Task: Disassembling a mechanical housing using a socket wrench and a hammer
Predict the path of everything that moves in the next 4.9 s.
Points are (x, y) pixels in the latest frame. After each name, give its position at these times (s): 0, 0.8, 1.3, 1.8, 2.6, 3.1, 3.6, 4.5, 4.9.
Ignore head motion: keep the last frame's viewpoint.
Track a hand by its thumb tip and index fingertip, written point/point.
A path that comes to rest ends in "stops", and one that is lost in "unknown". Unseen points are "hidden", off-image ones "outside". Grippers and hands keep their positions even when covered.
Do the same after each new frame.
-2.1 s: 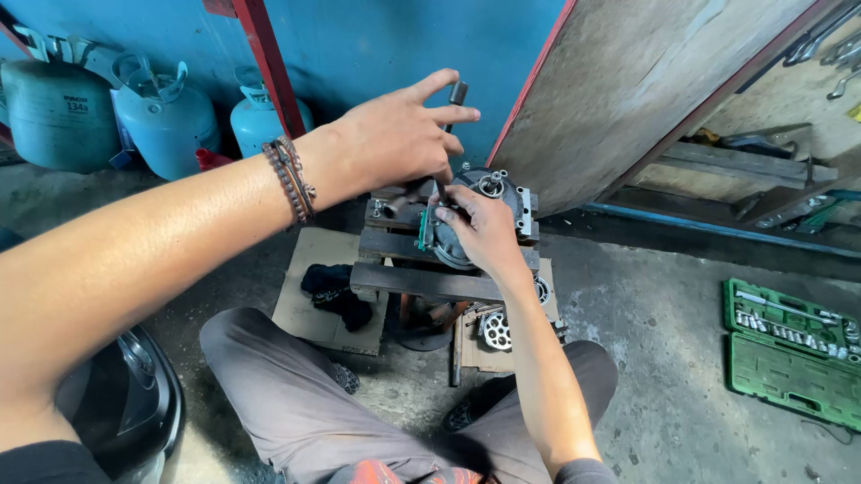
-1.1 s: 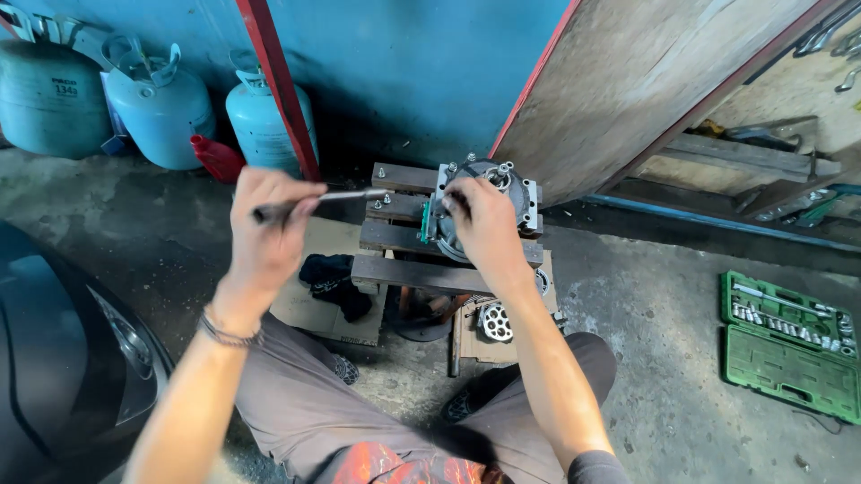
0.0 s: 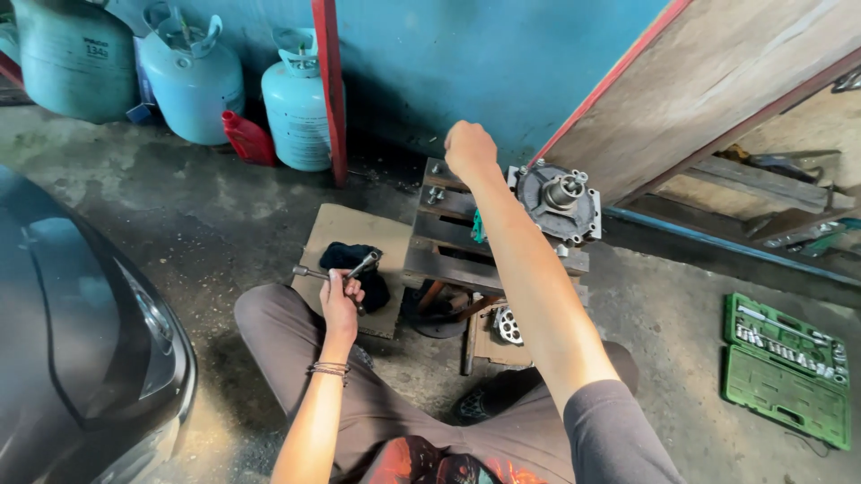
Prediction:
Y-shaped socket wrench: (342, 277) (344, 277) (346, 277) (367, 206) (548, 110) (559, 115) (545, 121) (540, 120) (539, 124)
small silver bolt: (466, 164) (435, 160) stops
left hand: (331, 269)/(350, 272) (338, 268)/(359, 271) (340, 269)/(360, 273) (379, 201)/(388, 214) (553, 124)/(551, 120) (573, 134)/(563, 99) (537, 73)/(550, 63) (520, 84)/(545, 85) (523, 87)/(547, 82)
right hand: (455, 150)/(449, 149) (439, 157)/(437, 157) (443, 151)/(438, 153) (526, 162)/(506, 153) (518, 161)/(523, 144) (520, 162)/(520, 155) (518, 166)/(517, 158) (524, 150)/(522, 146) (528, 154)/(528, 149)

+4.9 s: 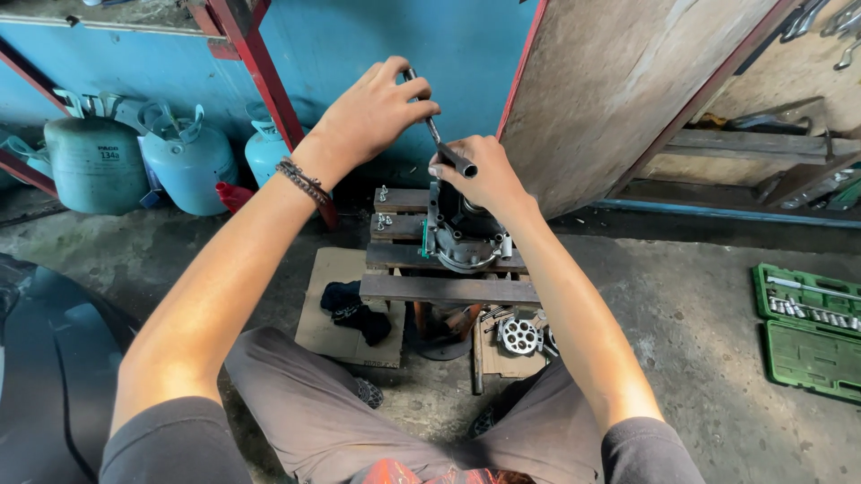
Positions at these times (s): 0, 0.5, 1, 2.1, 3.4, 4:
Y-shaped socket wrench: (439, 141) (438, 142) (444, 153) (439, 140) (430, 157) (431, 154)
left hand: (413, 112)/(434, 103) (442, 155)/(423, 126) (443, 157)/(417, 141) (441, 137)/(429, 172) (436, 133)/(416, 149) (407, 141)/(453, 136)
right hand: (439, 171)/(439, 166) (438, 170)/(448, 169) (435, 178)/(447, 181) (433, 184)/(444, 180) (425, 183)/(432, 180) (426, 189)/(427, 187)

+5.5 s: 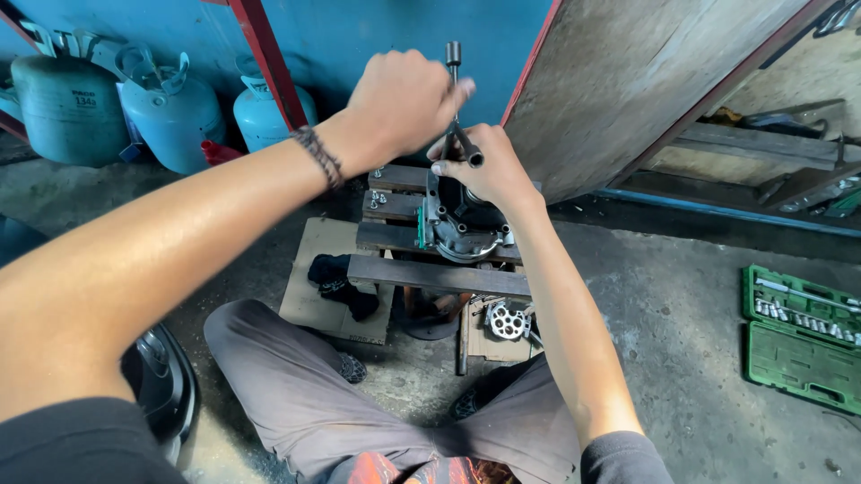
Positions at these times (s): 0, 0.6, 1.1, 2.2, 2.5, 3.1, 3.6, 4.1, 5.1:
Y-shaped socket wrench: (453, 124) (454, 99) (454, 113) (455, 127) (466, 131) (462, 92) (456, 123) (443, 120) (451, 110)
left hand: (467, 81)/(422, 107) (447, 106)/(425, 106) (459, 97)/(416, 114) (447, 102)/(436, 143) (478, 114)/(455, 94) (448, 105)/(426, 107) (451, 151)/(486, 116) (449, 101)/(432, 130) (440, 128)/(414, 106)
right hand: (441, 172)/(436, 157) (438, 176)/(434, 164) (439, 164)/(438, 164) (438, 160)/(448, 160) (434, 162)/(444, 148) (437, 170)/(436, 160) (437, 166)/(435, 137) (439, 171)/(441, 161) (442, 161)/(445, 152)

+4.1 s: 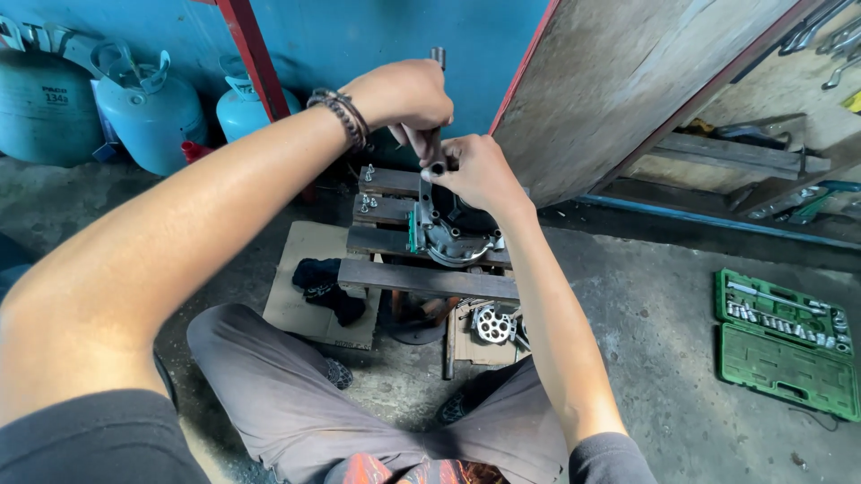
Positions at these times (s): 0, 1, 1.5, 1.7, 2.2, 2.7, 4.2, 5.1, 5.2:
Y-shaped socket wrench: (437, 128) (445, 119) (451, 113) (436, 115) (452, 124) (464, 131) (452, 137) (462, 146) (458, 142)
left hand: (443, 110)/(426, 138) (435, 136)/(409, 114) (469, 185)/(458, 157) (517, 169)/(487, 126) (455, 58)/(416, 55) (485, 182)/(477, 164) (472, 143)/(400, 161) (543, 118)/(525, 94) (531, 91)/(507, 82)
right hand: (432, 178)/(434, 168) (435, 169)/(437, 160) (452, 176)/(449, 161) (438, 173)/(453, 138) (439, 166)/(436, 165) (445, 177)/(446, 165) (455, 171)/(453, 168) (439, 182)/(440, 177) (438, 180)/(436, 174)

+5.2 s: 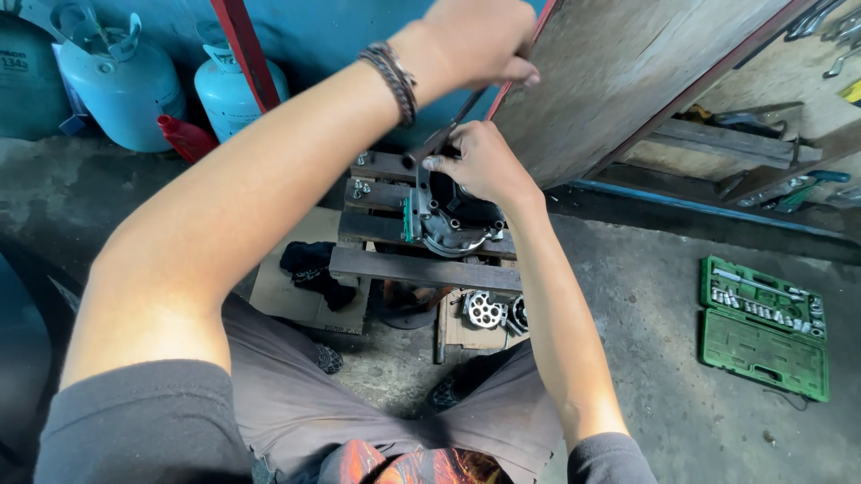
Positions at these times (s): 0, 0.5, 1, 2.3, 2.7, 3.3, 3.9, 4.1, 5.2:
Y-shaped socket wrench: (453, 124) (447, 115) (452, 88) (446, 103) (447, 88) (445, 116) (447, 92) (435, 96) (442, 67)
left hand: (532, 72)/(507, 60) (407, 50)/(341, 93) (533, 177)/(483, 142) (436, 71)/(362, 99) (530, 158)/(476, 117) (444, 40)/(402, 38) (524, 162)/(478, 116) (541, 125)/(521, 84) (542, 127)/(511, 96)
right hand: (432, 165)/(430, 158) (430, 153)/(428, 152) (447, 146)/(450, 149) (429, 148)/(435, 149) (478, 167)/(501, 165) (430, 157)/(429, 154) (446, 175)/(442, 152) (439, 162)/(439, 147) (440, 152)/(447, 137)

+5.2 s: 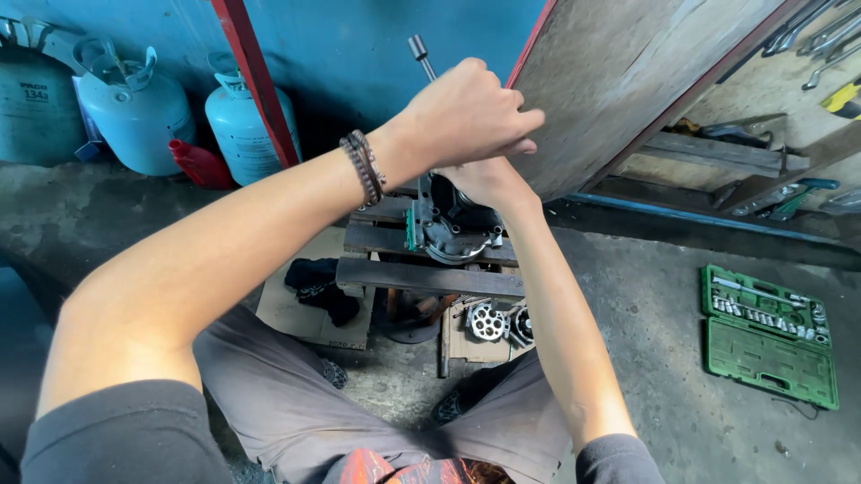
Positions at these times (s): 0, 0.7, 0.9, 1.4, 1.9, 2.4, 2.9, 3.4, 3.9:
Y-shaped socket wrench: (439, 91) (447, 129) (451, 121) (455, 136) (462, 103) (430, 109) (448, 129) stops
left hand: (533, 145)/(504, 117) (498, 51)/(453, 45) (446, 33)/(402, 42) (428, 119)/(366, 144) (509, 163)/(484, 119) (537, 163)/(492, 119) (453, 61)/(410, 73) (439, 166)/(428, 154) (505, 91)/(490, 79)
right hand: (437, 170)/(444, 157) (438, 173)/(434, 163) (437, 169)/(435, 164) (438, 171)/(434, 167) (442, 174)/(444, 157) (439, 167)/(447, 143) (436, 167)/(434, 164) (433, 174)/(450, 180) (435, 177)/(429, 169)

